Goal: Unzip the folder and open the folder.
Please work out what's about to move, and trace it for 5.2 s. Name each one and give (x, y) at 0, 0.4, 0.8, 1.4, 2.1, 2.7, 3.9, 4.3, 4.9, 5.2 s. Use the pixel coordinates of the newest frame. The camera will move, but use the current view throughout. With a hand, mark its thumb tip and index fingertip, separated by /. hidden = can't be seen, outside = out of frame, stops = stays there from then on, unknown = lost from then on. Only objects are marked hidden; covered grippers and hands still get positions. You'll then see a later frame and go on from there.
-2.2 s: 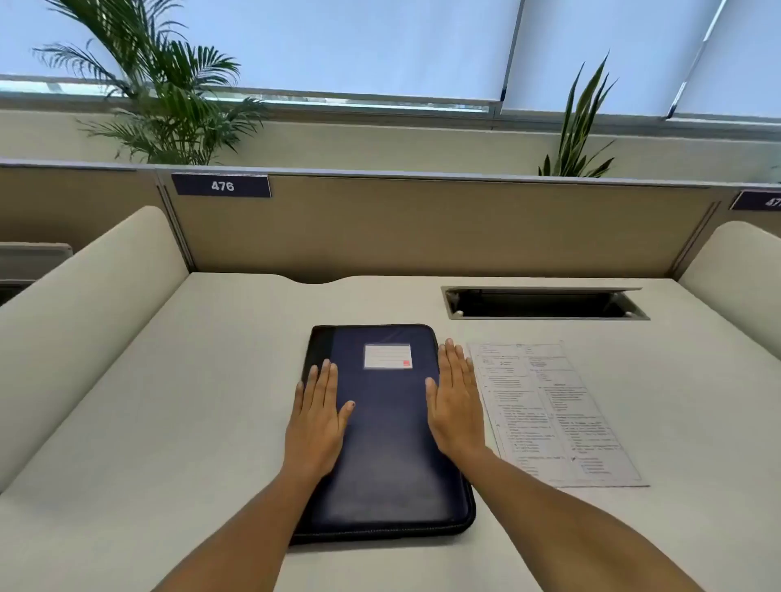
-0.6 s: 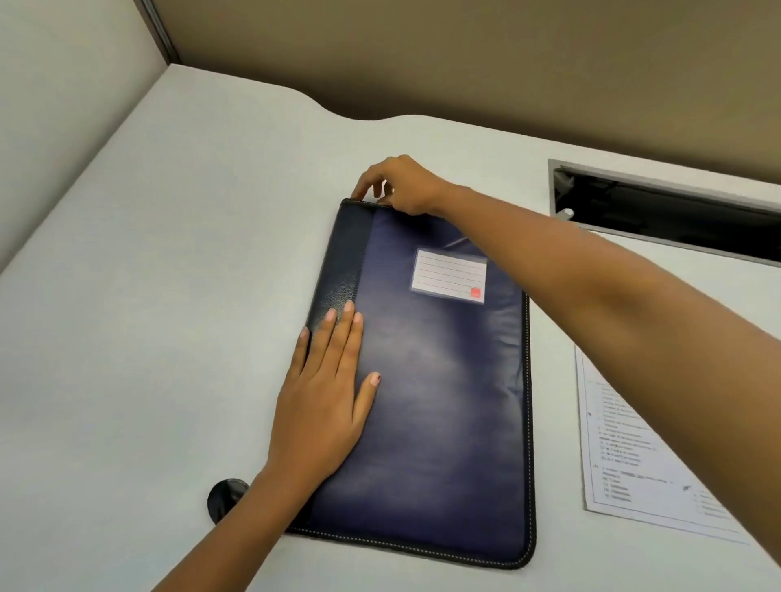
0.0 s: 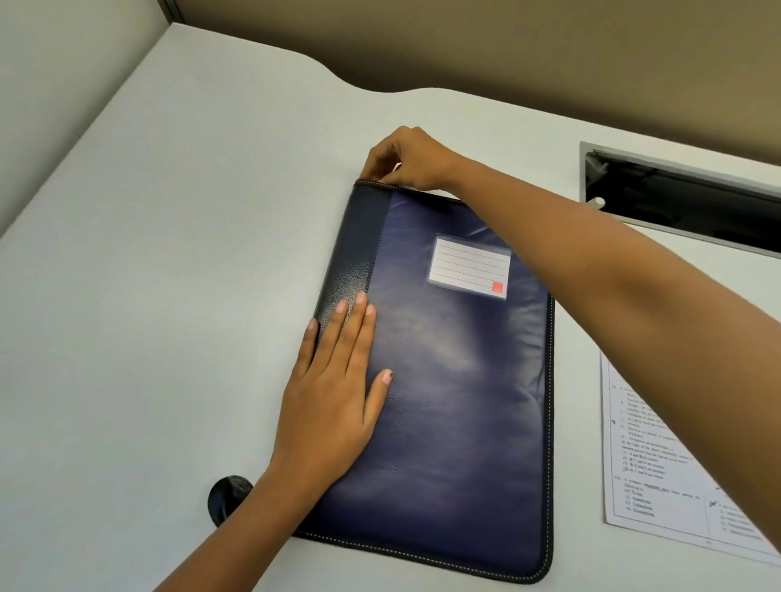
left hand: (384, 368)/(366, 307) (383, 366)/(362, 307) (382, 365)/(361, 306) (382, 367)/(363, 307) (383, 368)/(361, 308) (383, 369)/(361, 310) (381, 366)/(361, 309) (381, 365)/(360, 310) (346, 421)/(331, 362) (300, 465)/(286, 417)
right hand: (384, 187)/(366, 185) (401, 184)/(395, 186) (464, 195)/(459, 197) (559, 240)/(558, 236) (567, 366)/(568, 360) (567, 521)/(567, 510) outside/(481, 590) (452, 591)/(450, 581) (454, 587)/(457, 577) (448, 588)/(446, 583)

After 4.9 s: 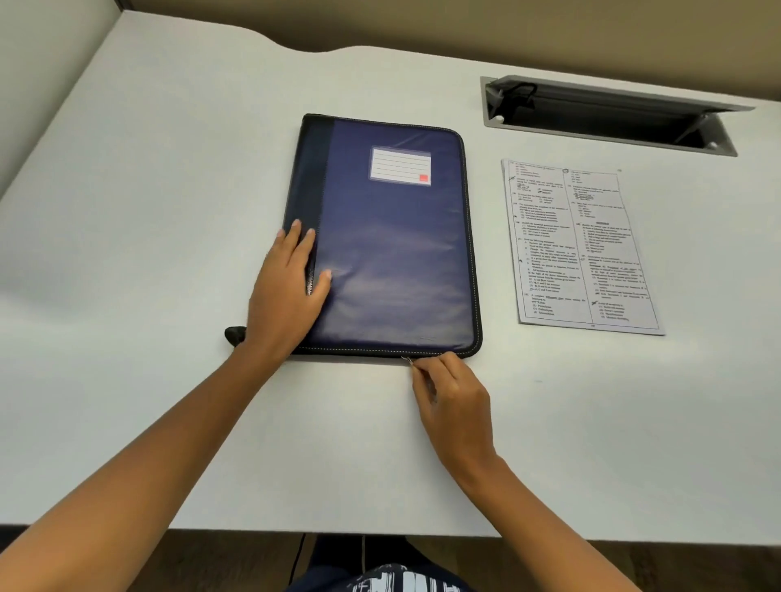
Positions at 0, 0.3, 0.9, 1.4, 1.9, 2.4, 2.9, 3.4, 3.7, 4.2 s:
navy zip folder: (383, 234) (381, 235) (374, 240) (374, 241) (375, 242) (375, 242) (373, 239) (375, 244) stops
left hand: (320, 270)/(302, 232) (291, 298)/(275, 272) (286, 293)/(263, 271) (285, 290)/(262, 271) (285, 288)/(261, 271) (302, 355)/(279, 282) (297, 355)/(281, 293) (261, 342)/(274, 289) (254, 325)/(276, 286) (274, 335)/(271, 289)
right hand: (416, 372)/(417, 365) (412, 373)/(409, 368) (411, 378)/(403, 378) (423, 381)/(416, 374) (402, 382)/(388, 386) (407, 375)/(400, 377) (420, 372)/(412, 377) (336, 371)/(328, 379) (290, 372)/(281, 379) (309, 353)/(309, 352)

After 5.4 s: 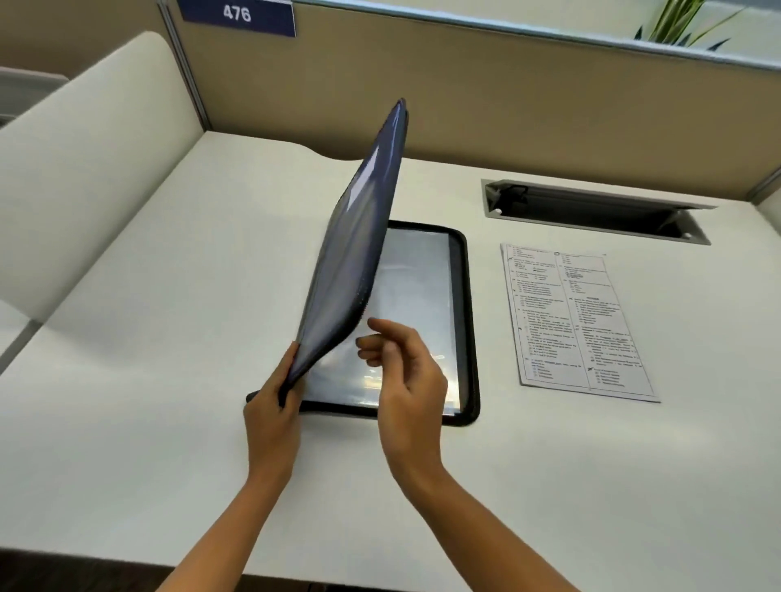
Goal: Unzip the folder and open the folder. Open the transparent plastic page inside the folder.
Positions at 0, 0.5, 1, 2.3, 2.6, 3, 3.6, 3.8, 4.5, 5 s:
navy zip folder: (372, 305) (308, 307) stops
transparent plastic page: (405, 311) (405, 311) (405, 311) (381, 294) (350, 257) (277, 265) (282, 253) (253, 270) (220, 289) (222, 287)
transparent plastic page: hidden hidden hidden hidden (387, 305) (387, 305) (387, 305) (387, 305) (387, 305) (362, 298)
left hand: (297, 372)/(295, 353) (233, 361)/(257, 392) (248, 370)/(269, 379) (333, 368)/(331, 339) (308, 303)/(314, 294) (271, 236)/(259, 252) (252, 271)/(255, 275) (220, 277)/(224, 281) (251, 301)/(249, 280) (351, 304)/(345, 287)
right hand: (392, 345)/(373, 326) (384, 387)/(405, 352) (407, 389)/(426, 350) (393, 385)/(414, 348) (343, 357)/(347, 314) (283, 364)/(284, 320) (300, 348)/(307, 332) (336, 349)/(338, 333) (415, 309)/(439, 273) (392, 303)/(401, 261)

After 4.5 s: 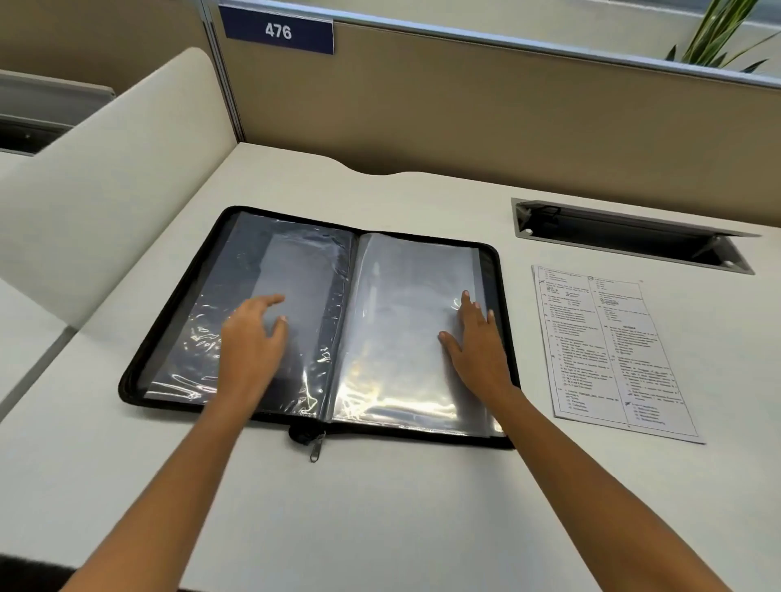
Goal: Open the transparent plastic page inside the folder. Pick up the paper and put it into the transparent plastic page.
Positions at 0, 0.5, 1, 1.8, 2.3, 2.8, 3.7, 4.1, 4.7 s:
printed paper sheets: (609, 348) (609, 348) (609, 348) (609, 348) (609, 348) (609, 348) (600, 331) (634, 307) (701, 245)
transparent plastic page: (415, 330) (396, 322) (341, 332) (264, 315) (279, 303) stops
left hand: (283, 319)/(281, 297) (384, 328)/(378, 309) (333, 340)/(323, 314) (315, 322)/(304, 294) (573, 393)/(571, 349) (575, 424)/(564, 368) (579, 420)/(572, 362) (590, 387)/(567, 321) (599, 259)/(605, 253)
right hand: (444, 331)/(470, 296) (425, 327)/(436, 285) (383, 361)/(392, 325) (529, 384)/(522, 359) (649, 377)/(667, 360) (658, 355)/(688, 370) (627, 320)/(616, 332) (669, 326)/(688, 312) (746, 303)/(753, 295)

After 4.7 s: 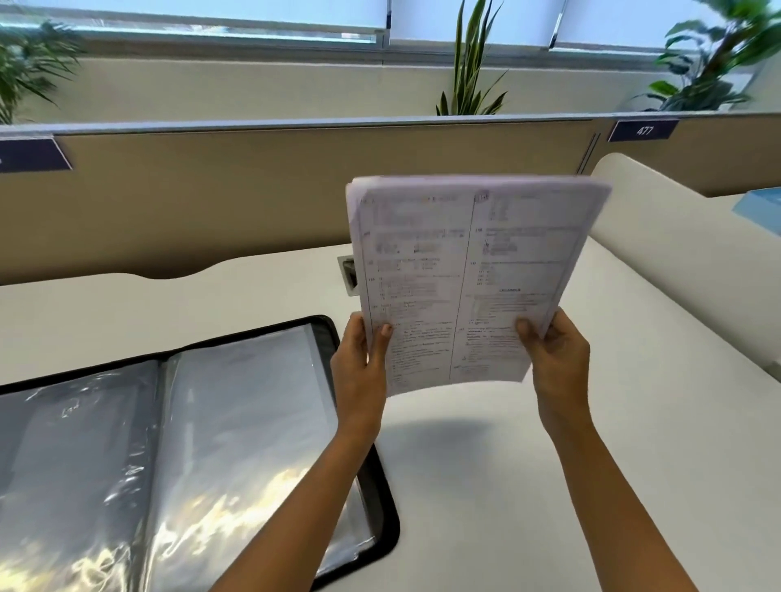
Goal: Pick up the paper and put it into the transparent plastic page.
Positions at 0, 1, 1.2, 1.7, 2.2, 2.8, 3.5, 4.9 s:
printed paper sheets: (464, 283) (476, 327) (471, 326) (357, 309) (308, 301) (308, 301) (306, 294) (243, 239)
transparent plastic page: (250, 458) (250, 458) (250, 458) (250, 458) (250, 458) (250, 458) (248, 433) (251, 426)
left hand: (387, 324)/(389, 317) (406, 365)/(409, 353) (397, 362)/(403, 358) (280, 327)/(293, 331) (201, 372)/(191, 350) (198, 366)/(200, 361) (192, 344)/(193, 341) (222, 344)/(227, 349)
right hand: (518, 321)/(518, 313) (524, 366)/(519, 352) (514, 362)/(509, 349) (410, 327)/(405, 316) (350, 323)/(345, 314) (347, 324)/(346, 314) (345, 316)/(340, 306) (296, 235)/(291, 227)

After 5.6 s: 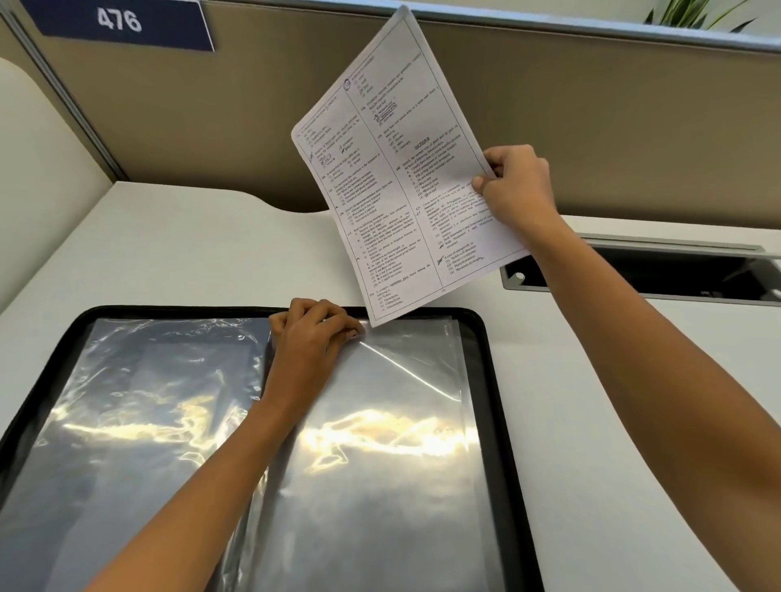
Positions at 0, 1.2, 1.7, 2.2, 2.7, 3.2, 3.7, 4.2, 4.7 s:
printed paper sheets: (400, 181) (366, 220) (357, 269) (354, 280) (356, 277) (356, 287) (370, 302) (369, 299) (374, 337)
left hand: (355, 323)/(358, 330) (360, 314)/(365, 320) (379, 325)/(376, 326) (420, 332)/(418, 333) (421, 329)/(420, 331) (412, 324)/(419, 326) (416, 313)/(419, 319) (415, 314)/(417, 317) (422, 316)/(422, 319)
right hand: (482, 172)/(469, 160) (432, 215)/(423, 204) (407, 254)/(404, 263) (433, 314)/(436, 306) (427, 324)/(434, 312) (414, 264)/(417, 266) (426, 290)/(427, 285) (425, 265)/(435, 232) (440, 297)/(449, 249)

